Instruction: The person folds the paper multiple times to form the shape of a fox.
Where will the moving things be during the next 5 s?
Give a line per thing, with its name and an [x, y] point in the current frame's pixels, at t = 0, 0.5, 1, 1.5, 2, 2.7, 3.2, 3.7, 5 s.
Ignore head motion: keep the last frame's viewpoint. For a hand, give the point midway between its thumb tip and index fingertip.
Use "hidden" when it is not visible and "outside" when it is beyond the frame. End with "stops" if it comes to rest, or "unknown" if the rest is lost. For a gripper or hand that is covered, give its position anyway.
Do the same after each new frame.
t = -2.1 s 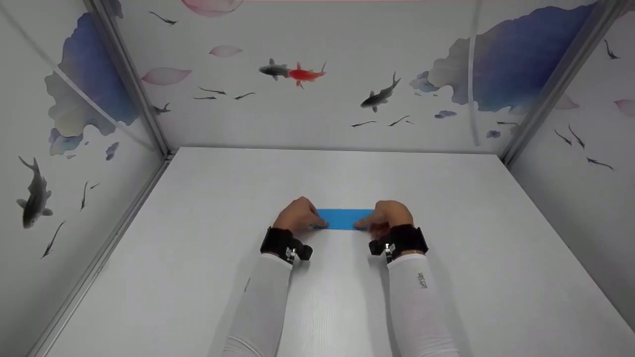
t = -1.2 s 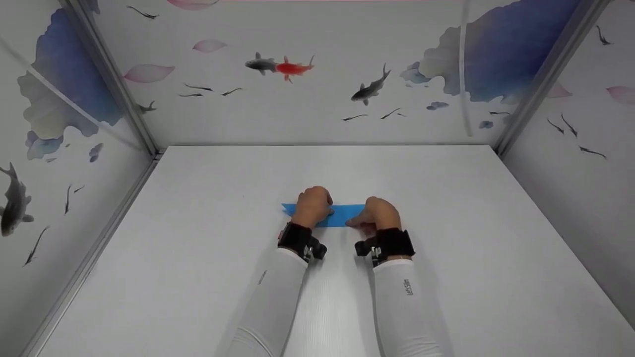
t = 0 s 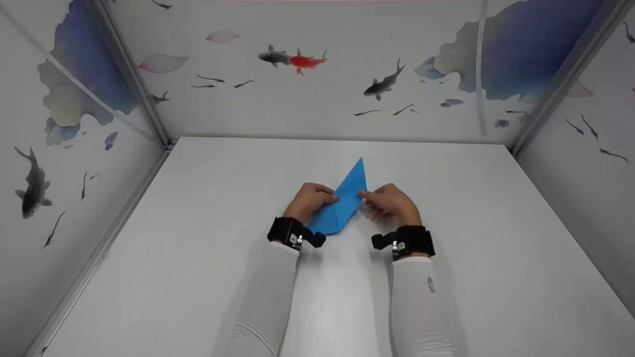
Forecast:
blue origami paper: [343, 201] [337, 191] [339, 192] [342, 194] [339, 192] [337, 190] [335, 189] [337, 191] [341, 194]
left hand: [342, 197] [334, 187] [336, 189] [338, 192] [336, 190] [333, 188] [332, 187] [334, 189] [339, 192]
right hand: [367, 202] [354, 190] [356, 191] [362, 180] [357, 189] [355, 203] [354, 216] [357, 214] [360, 181]

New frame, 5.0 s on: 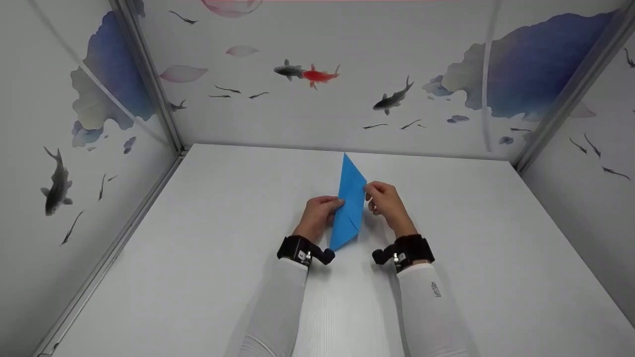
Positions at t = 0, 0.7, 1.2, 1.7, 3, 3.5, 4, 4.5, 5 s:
blue origami paper: [350, 203] [353, 209] [349, 207] [351, 210] [353, 215] stops
left hand: [348, 202] [348, 205] [338, 211] [329, 206] [333, 207] [333, 198] [353, 195] [353, 212] [353, 212]
right hand: [368, 191] [375, 194] [377, 199] [382, 219] [381, 231] [384, 227] [394, 203] [387, 213] [388, 209]

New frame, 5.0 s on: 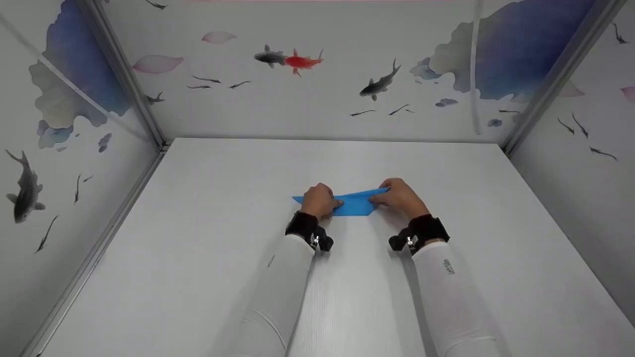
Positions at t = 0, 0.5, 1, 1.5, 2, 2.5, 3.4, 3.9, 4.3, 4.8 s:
right hand: [378, 197] [373, 197] [369, 199] [357, 210] [356, 218] [357, 219] [356, 221] [356, 220] [362, 199] [354, 201]

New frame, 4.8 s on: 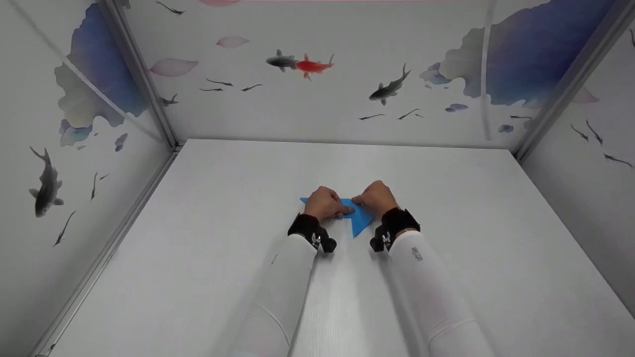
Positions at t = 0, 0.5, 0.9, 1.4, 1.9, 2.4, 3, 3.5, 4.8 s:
right hand: [361, 204] [363, 202] [368, 206] [370, 209] [373, 211] [385, 217] [367, 207] [365, 201] [387, 220]

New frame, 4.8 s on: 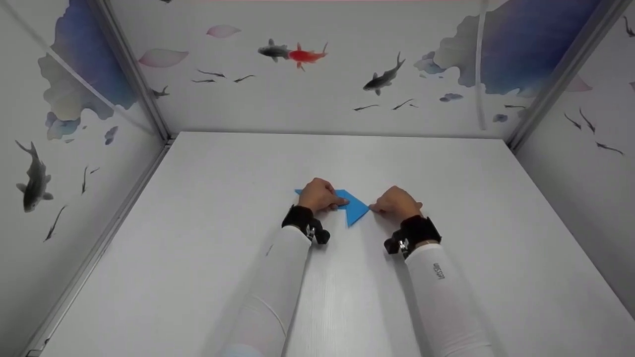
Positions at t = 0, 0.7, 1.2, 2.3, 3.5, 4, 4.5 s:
blue origami paper: [350, 205] [351, 205] [351, 204] [352, 206] [349, 204] [343, 204] [336, 201]
left hand: [345, 201] [347, 204] [346, 205] [346, 205] [348, 206] [339, 191] [315, 190]
right hand: [382, 211] [376, 208] [358, 194] [382, 213] [361, 207] stops

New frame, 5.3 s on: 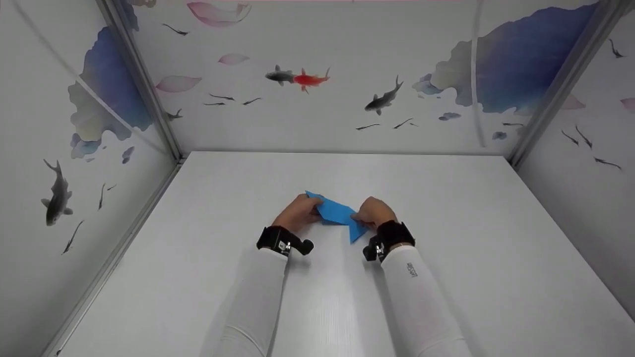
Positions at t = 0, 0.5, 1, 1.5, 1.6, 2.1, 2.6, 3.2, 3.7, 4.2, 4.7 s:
blue origami paper: [339, 215] [342, 217] [344, 218] [348, 221] [349, 221] [350, 226] stops
left hand: [329, 204] [336, 209] [338, 212] [341, 215] [343, 216] [348, 225] [346, 227] [338, 211] [343, 211] [344, 211] [336, 215]

